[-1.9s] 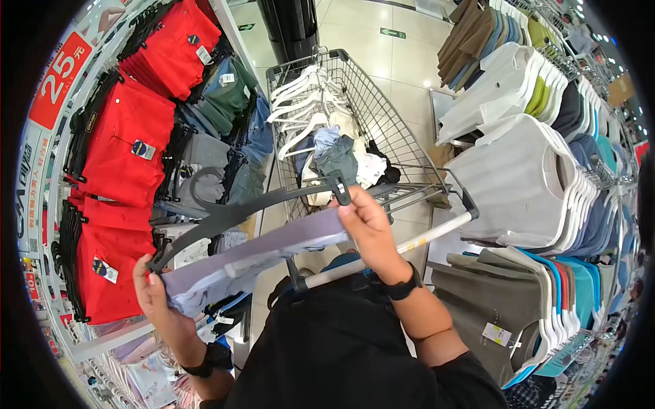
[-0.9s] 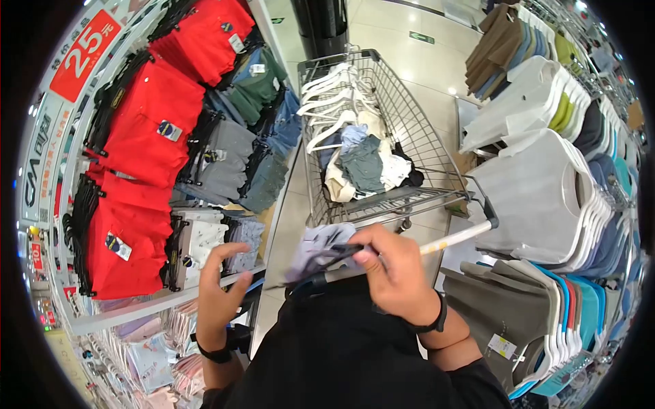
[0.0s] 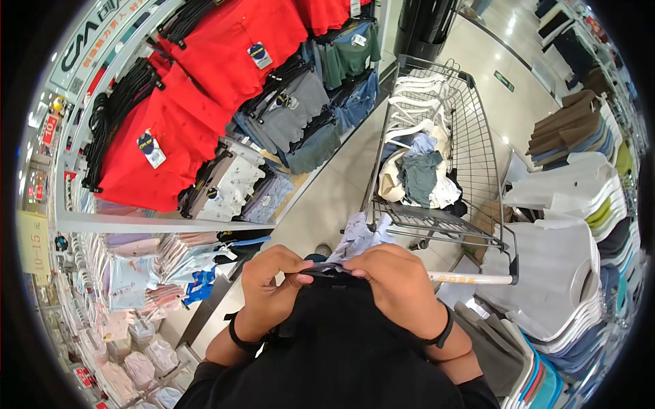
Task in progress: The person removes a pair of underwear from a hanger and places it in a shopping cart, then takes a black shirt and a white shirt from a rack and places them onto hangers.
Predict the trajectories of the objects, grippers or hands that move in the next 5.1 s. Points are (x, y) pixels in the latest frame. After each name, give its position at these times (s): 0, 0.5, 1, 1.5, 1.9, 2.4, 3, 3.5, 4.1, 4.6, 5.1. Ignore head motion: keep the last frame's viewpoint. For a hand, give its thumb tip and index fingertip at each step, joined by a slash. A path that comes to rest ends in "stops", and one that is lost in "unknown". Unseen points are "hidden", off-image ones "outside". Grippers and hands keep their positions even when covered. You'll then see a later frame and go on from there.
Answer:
lavender patterned underwear: (358, 241) (334, 244) (315, 249) (311, 255) (270, 235) (257, 227) (292, 233) (273, 194) (273, 200) stops
black clip hanger: (327, 271) (288, 275) (259, 282) (271, 253) (250, 240) (252, 243) (275, 222) (259, 190) (260, 192) hidden hidden
metal shopping cart: (435, 174) (435, 174) (435, 174) (435, 174) (435, 174) (433, 174) (431, 177) (427, 179) (429, 172) (420, 161) (401, 171)
left hand: (314, 272)/(308, 266) (284, 277)/(276, 271) (263, 286)/(258, 273) (247, 269)/(248, 268) (241, 242)/(241, 238) (259, 247)/(259, 244) (266, 223)/(265, 222) (252, 196)/(252, 193) (256, 209)/(249, 202) (294, 242)/(297, 233) (288, 260)/(276, 236)
right hand: (361, 272)/(354, 264) (317, 278)/(290, 268) (275, 279)/(263, 279) (281, 241)/(281, 228) (363, 257)/(376, 244) (373, 251)/(375, 254) (371, 248)/(371, 249) (373, 241)/(374, 246) (364, 234)/(366, 242) (335, 265)/(338, 249) (424, 209)/(420, 210)

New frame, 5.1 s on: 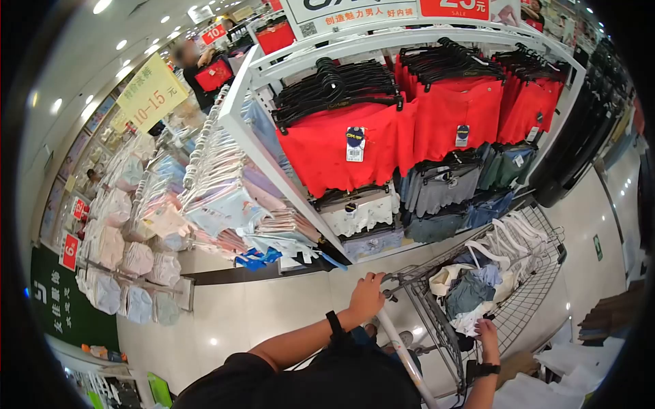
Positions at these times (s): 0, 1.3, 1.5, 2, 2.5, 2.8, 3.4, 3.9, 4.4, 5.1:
white plastic hanger: (485, 252) (468, 262) (455, 286) (470, 284) (455, 274) stops
gray-green underwear: (469, 294) (469, 294) (469, 294) (469, 294) (469, 294) (469, 294) (469, 294) (469, 294) (460, 301) (479, 333)
black clip hanger: hidden hidden hidden hidden hidden hidden hidden hidden (482, 320) (548, 297)
left hand: (380, 295)/(384, 274) (359, 303)/(366, 286) (359, 303)/(366, 285) (359, 302)/(367, 285) (354, 309)/(361, 293) (350, 314)/(356, 299) (362, 308)/(368, 293) (368, 312)/(372, 296) (369, 320)/(373, 304) (407, 327)/(415, 296)
right hand: (481, 321)/(477, 321) (452, 289)/(466, 276) (454, 295)/(458, 290) (453, 308)/(459, 296) (483, 305)/(483, 306) (486, 304)/(486, 309) (467, 300)/(455, 304) (483, 304)/(474, 305) (472, 303)/(467, 305) (527, 322)/(516, 341)

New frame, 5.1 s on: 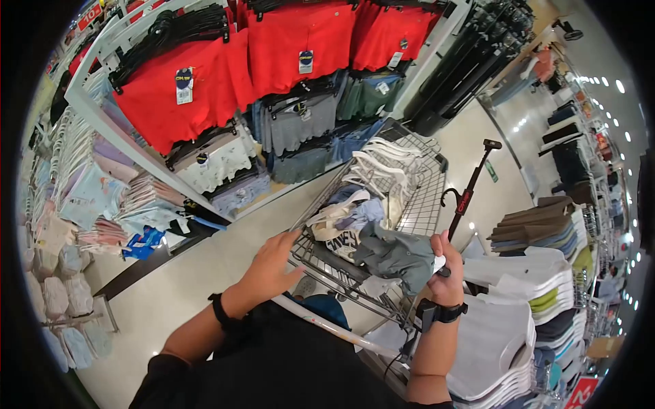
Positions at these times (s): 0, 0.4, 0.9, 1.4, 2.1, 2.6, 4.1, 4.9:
gray-green underwear: (395, 256) (376, 271) (262, 201) (155, 215) (193, 242) (240, 223) (198, 254) (207, 268)
black clip hanger: (466, 200) (449, 206) (361, 177) (249, 147) (304, 133) (371, 170) (282, 271) (274, 288)
left hand: (301, 272)/(296, 232) (352, 245)/(363, 235) (269, 183)/(287, 155) (157, 174)/(180, 154) (217, 249)/(217, 243) (230, 220)/(232, 211) (228, 250)/(222, 239) (233, 278)/(236, 263)
right hand: (448, 232)/(442, 256) (433, 234)/(422, 248) (407, 241)/(400, 235) (243, 231)/(249, 214) (261, 212)/(262, 209) (330, 201)/(318, 198) (348, 278)/(371, 260) (267, 294)/(281, 284)

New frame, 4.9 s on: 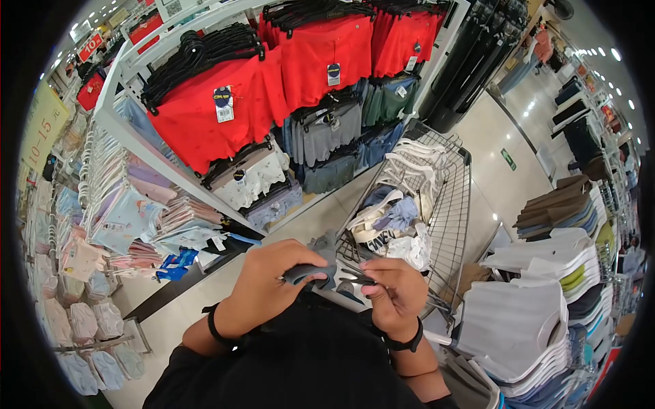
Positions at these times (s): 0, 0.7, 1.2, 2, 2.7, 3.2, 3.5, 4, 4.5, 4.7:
gray-green underwear: (315, 266) (312, 275) (287, 236) (242, 239) (224, 222) (258, 221) (270, 229) (248, 226) (234, 216) (231, 214)
black clip hanger: (363, 279) (358, 273) (333, 222) (307, 211) (251, 186) (258, 197) (250, 240) (238, 229) (232, 220) (230, 219)
left hand: (318, 278)/(323, 263) (329, 273)/(327, 263) (260, 209)/(253, 207) (182, 201)/(180, 206) (150, 211)/(153, 217) (197, 213)/(196, 211) (236, 239)/(233, 212) (236, 231)/(235, 221) (232, 224)/(231, 218) (235, 224)/(233, 217)
right hand: (358, 285)/(369, 274) (336, 274)/(345, 261) (395, 252)/(409, 236) (305, 219)/(299, 214) (314, 196)/(309, 191) (316, 201)/(314, 209) (252, 251)/(262, 243) (247, 244)/(249, 226) (255, 230)/(240, 220) (248, 225)/(235, 216)

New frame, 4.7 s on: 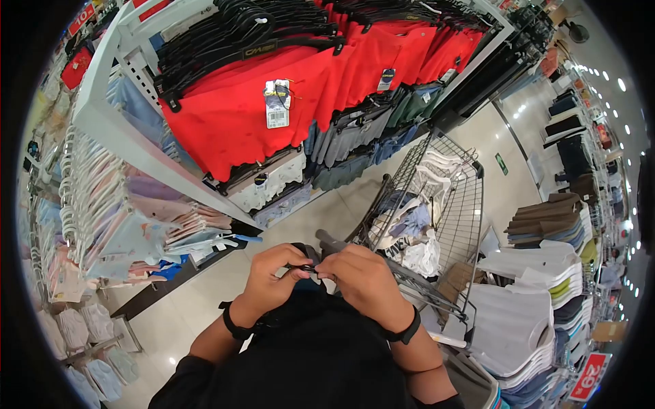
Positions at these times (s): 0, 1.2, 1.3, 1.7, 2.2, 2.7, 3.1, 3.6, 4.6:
metal shopping cart: (424, 223) (420, 236) (420, 236) (422, 235) (418, 230) (425, 222) (428, 219) (432, 218) (436, 210)
gray-green underwear: (307, 262) (324, 209) (319, 204) (334, 203) (333, 174) (331, 178) (333, 182) (339, 179) (342, 176)
black clip hanger: (307, 268) (351, 195) (350, 193) (356, 186) (351, 153) (355, 153) (357, 156) (366, 153) hidden
left hand: (309, 271)/(306, 263) (340, 201)/(336, 200) (345, 199)/(340, 198) (351, 185)/(346, 185) (344, 155)/(341, 152) (348, 155)/(348, 150) (351, 157)/(349, 153) (360, 157)/(359, 147) (392, 213)/(385, 206)
right hand: (335, 277)/(325, 271) (432, 290)/(438, 280) (433, 303)/(438, 292) (436, 300)/(438, 295) (442, 286)/(442, 285) (448, 265)/(447, 268) (447, 261)/(446, 257) (456, 256)/(454, 253) (424, 206)/(424, 204)

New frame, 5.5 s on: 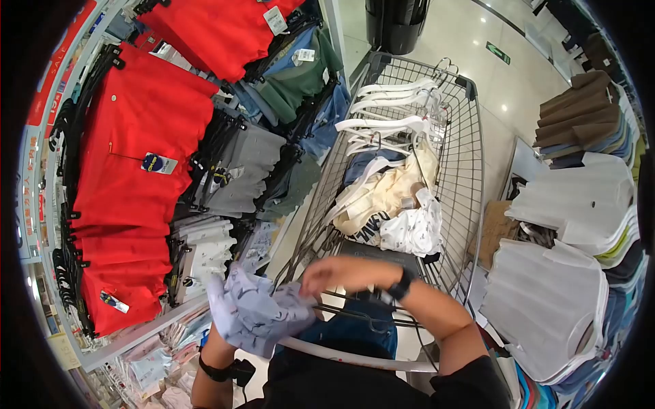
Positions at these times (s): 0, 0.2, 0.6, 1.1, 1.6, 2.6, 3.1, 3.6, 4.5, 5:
lavender patterned underwear: (256, 310) (239, 325) (215, 356) (225, 359) (230, 349) (253, 375) (270, 325) (279, 322) (222, 367) (228, 376)
black clip hanger: (420, 166) (420, 166) (413, 172) (417, 174) (441, 192) outside outside outside outside outside
left hand: (274, 305)/(269, 290) (250, 315)/(246, 298) (199, 333)/(204, 320) (196, 350)/(206, 335) (172, 360)/(196, 348) outside/(183, 395) outside/(247, 390) (275, 401)/(268, 393) outside outside/(200, 408)
right hand: (310, 288)/(308, 293) (375, 188)/(375, 186) (405, 182)/(416, 177) (408, 186)/(408, 179) (451, 199)/(443, 185) outside/(221, 406) (247, 395)/(246, 406) (270, 395)/outside outside outside

